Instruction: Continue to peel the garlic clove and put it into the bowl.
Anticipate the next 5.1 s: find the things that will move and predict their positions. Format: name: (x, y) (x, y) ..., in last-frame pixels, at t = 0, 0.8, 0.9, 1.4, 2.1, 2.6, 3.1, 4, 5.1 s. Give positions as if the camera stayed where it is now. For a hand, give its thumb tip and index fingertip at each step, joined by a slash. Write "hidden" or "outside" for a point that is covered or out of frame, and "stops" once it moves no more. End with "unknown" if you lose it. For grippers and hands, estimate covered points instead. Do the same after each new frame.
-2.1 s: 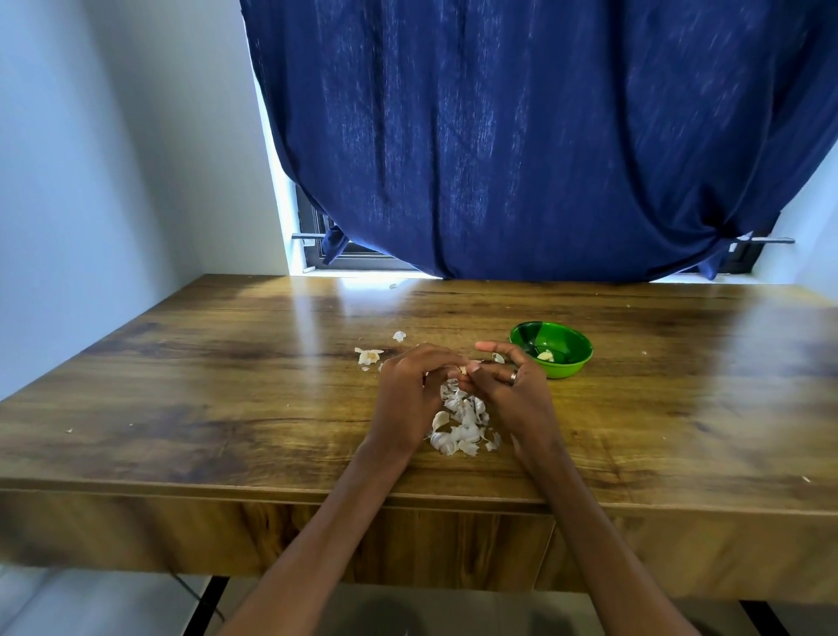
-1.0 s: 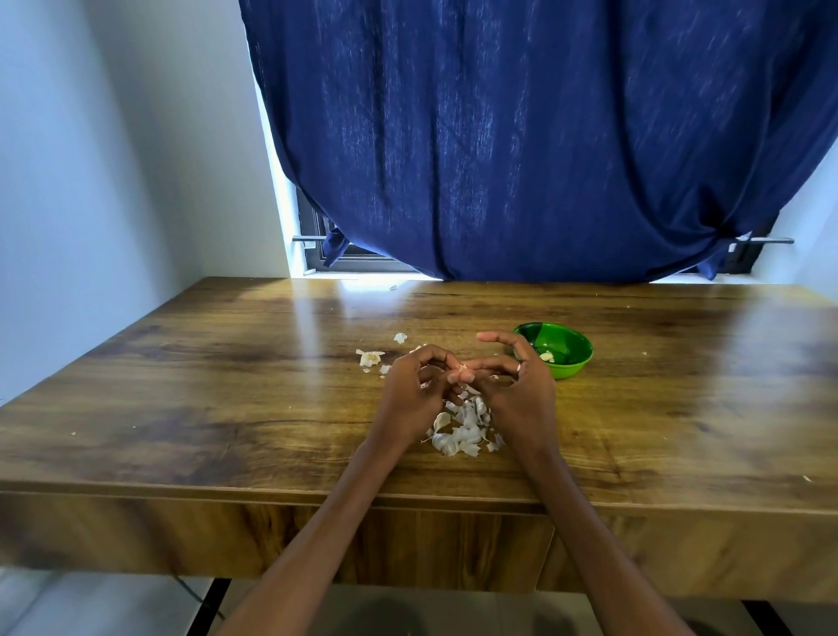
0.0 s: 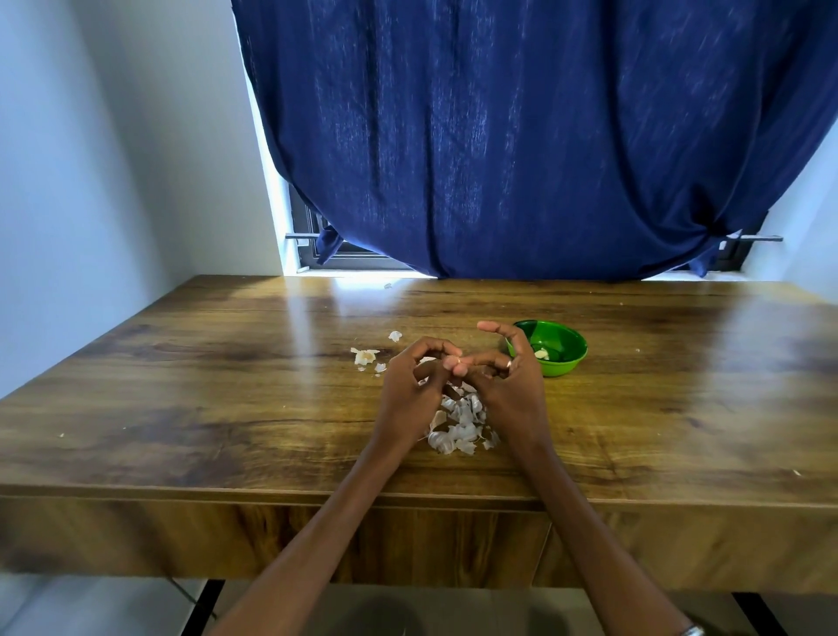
right hand: (449, 366)/(480, 326) (450, 367)/(478, 323) (450, 366)/(480, 322) (446, 366)/(480, 323) (454, 366)/(466, 339) (448, 363)/(455, 343) (451, 363)/(457, 339) (463, 350)/(473, 336) (448, 365)/(458, 338)

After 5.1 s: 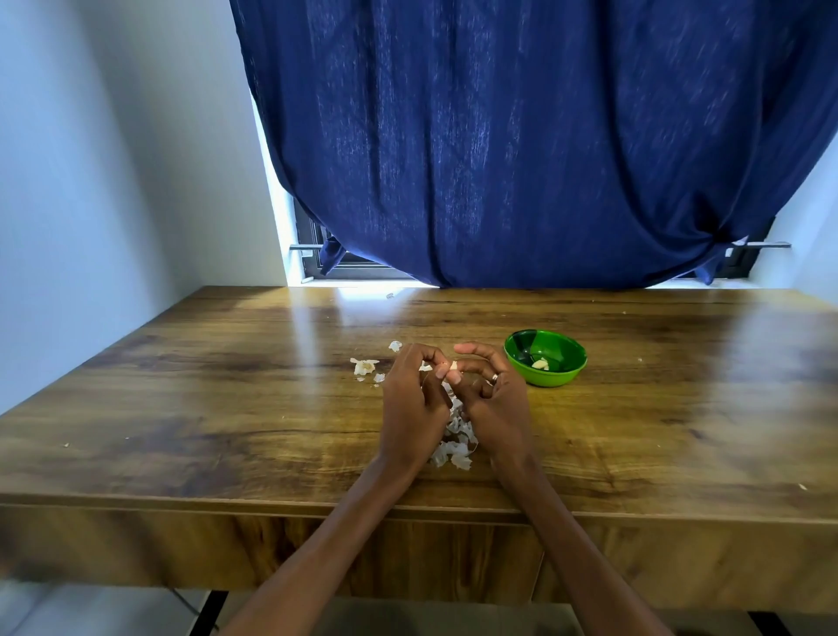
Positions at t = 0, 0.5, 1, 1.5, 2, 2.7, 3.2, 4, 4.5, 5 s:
garlic clove: (453, 366) (463, 358) (468, 357) (448, 367) (453, 371) (458, 375) (458, 376) (443, 367) (513, 325) hidden
left hand: (438, 370)/(447, 364) (450, 360)/(444, 354) (449, 365)/(445, 334) (440, 363)/(431, 338) (447, 364)/(436, 344) (429, 379)/(434, 382) (428, 380)/(446, 383) (432, 356)/(441, 358) (506, 328)/(511, 320) (477, 330)/(489, 323)
right hand: (445, 375)/(454, 349) (463, 362)/(464, 345) (467, 362)/(477, 339) (451, 370)/(461, 342) (452, 371)/(458, 342) (454, 385)/(463, 356) (460, 377)/(467, 351) (460, 378)/(478, 344) (482, 385)/(479, 363) (540, 366)/(551, 353)

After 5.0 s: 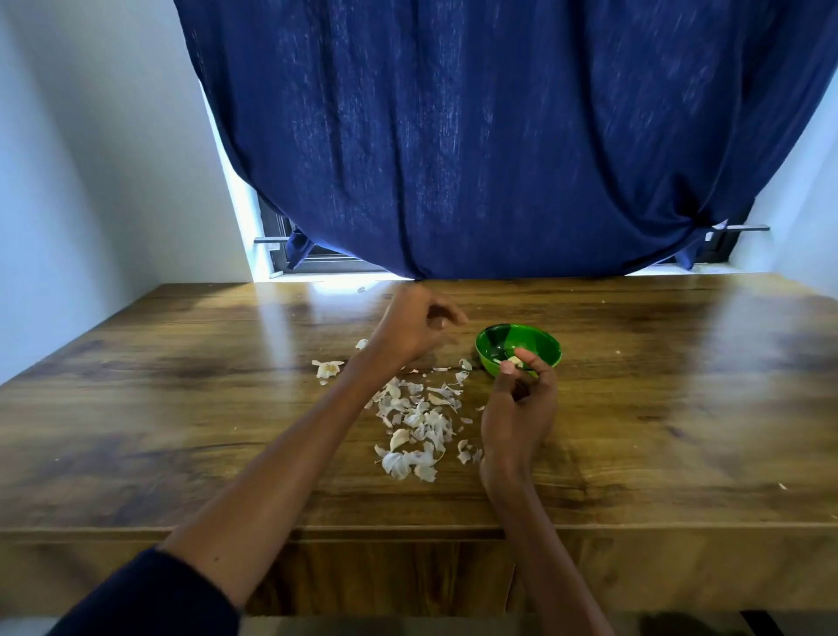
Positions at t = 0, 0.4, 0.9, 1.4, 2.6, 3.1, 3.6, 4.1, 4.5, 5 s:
left hand: (446, 327)/(458, 319) (433, 401)/(441, 394) (440, 396)/(452, 397) (425, 376)/(427, 372) (407, 390)/(419, 390) (410, 394)/(425, 393) (417, 386)/(426, 382) (414, 386)/(426, 383) (413, 390)/(426, 386) (403, 387)/(420, 388)
right hand: (511, 365)/(522, 351) (488, 370)/(489, 350) (485, 365)/(490, 347) (419, 382)/(438, 354) (421, 388)/(424, 371) (428, 386)/(430, 372) (421, 378)/(431, 345) (425, 382)/(434, 358) (432, 383)/(432, 364) (425, 372)/(424, 357)

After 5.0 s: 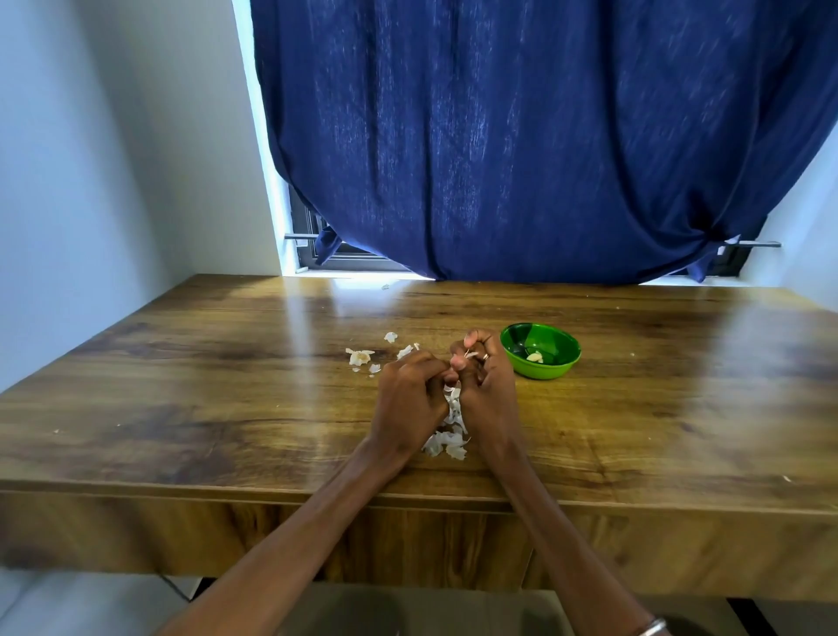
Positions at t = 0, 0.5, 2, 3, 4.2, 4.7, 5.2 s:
garlic clove: (452, 363) (458, 359) (433, 344) (447, 353) (447, 353) (440, 353) (444, 360)
left hand: (434, 375)/(450, 376) (445, 359)/(454, 362) (424, 347)/(426, 336) (441, 359)/(441, 353) (449, 363)/(444, 357) (436, 354)/(434, 350) (440, 357)/(434, 358)
right hand: (456, 361)/(458, 347) (462, 352)/(469, 330) (439, 370)/(460, 339) (444, 362)/(456, 334) (443, 360)/(456, 331) (467, 364)/(467, 332) (440, 365)/(460, 337)

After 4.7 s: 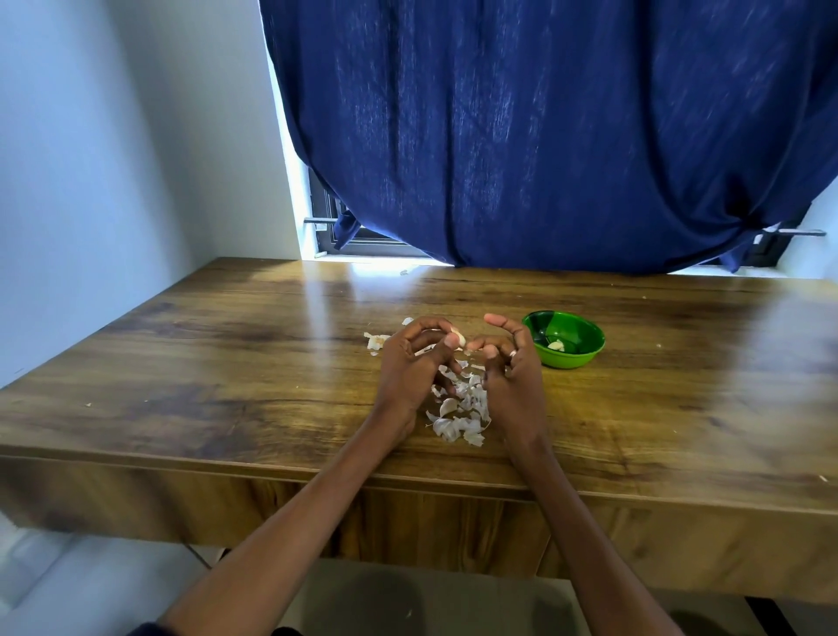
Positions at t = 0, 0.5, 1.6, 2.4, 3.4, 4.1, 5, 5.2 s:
garlic clove: (460, 338) (464, 345) (463, 343) (472, 332) (498, 336) (507, 335) (486, 341) (485, 343)
left hand: (455, 339)/(454, 335) (460, 342)/(454, 343) (464, 340)/(470, 336) (474, 329)/(478, 327) (481, 335)/(487, 338) (468, 342)/(474, 312) (484, 345)/(472, 315) (482, 343)/(472, 315)
right hand: (487, 350)/(488, 318) (460, 350)/(481, 323) (463, 354)/(463, 321) (481, 341)/(490, 310) (496, 342)/(504, 320) (507, 340)/(513, 317) (489, 347)/(498, 322) (484, 349)/(495, 326)

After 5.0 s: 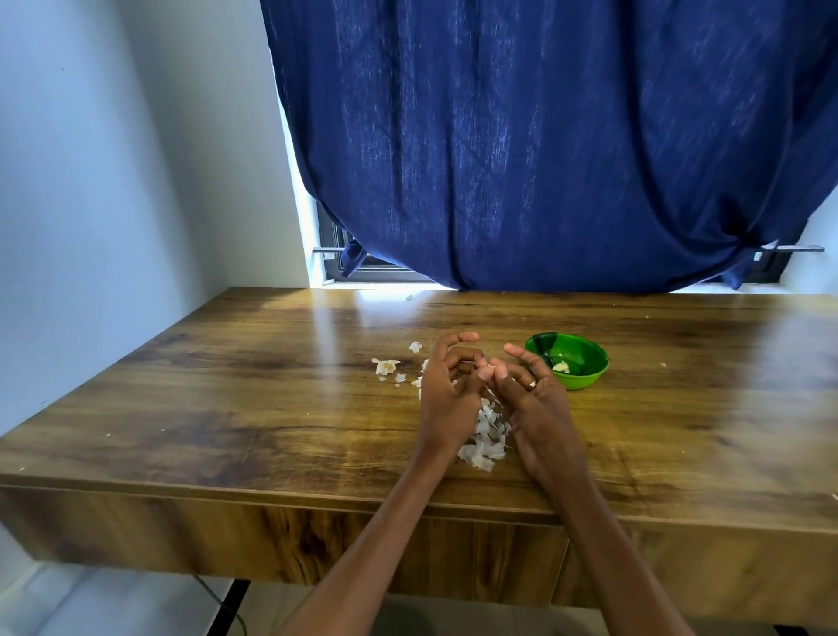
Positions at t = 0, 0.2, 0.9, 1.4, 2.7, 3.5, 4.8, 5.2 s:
left hand: (489, 368)/(476, 339) (487, 366)/(476, 339) (489, 376)/(478, 364) (483, 365)/(485, 362) (494, 376)/(498, 377) (479, 380)/(491, 388) (483, 374)/(489, 363) (488, 373)/(488, 366)
right hand: (494, 370)/(502, 345) (489, 372)/(500, 349) (479, 383)/(492, 364) (486, 370)/(498, 349) (493, 371)/(499, 346) (486, 379)/(482, 353) (495, 372)/(496, 340) (491, 371)/(495, 339)

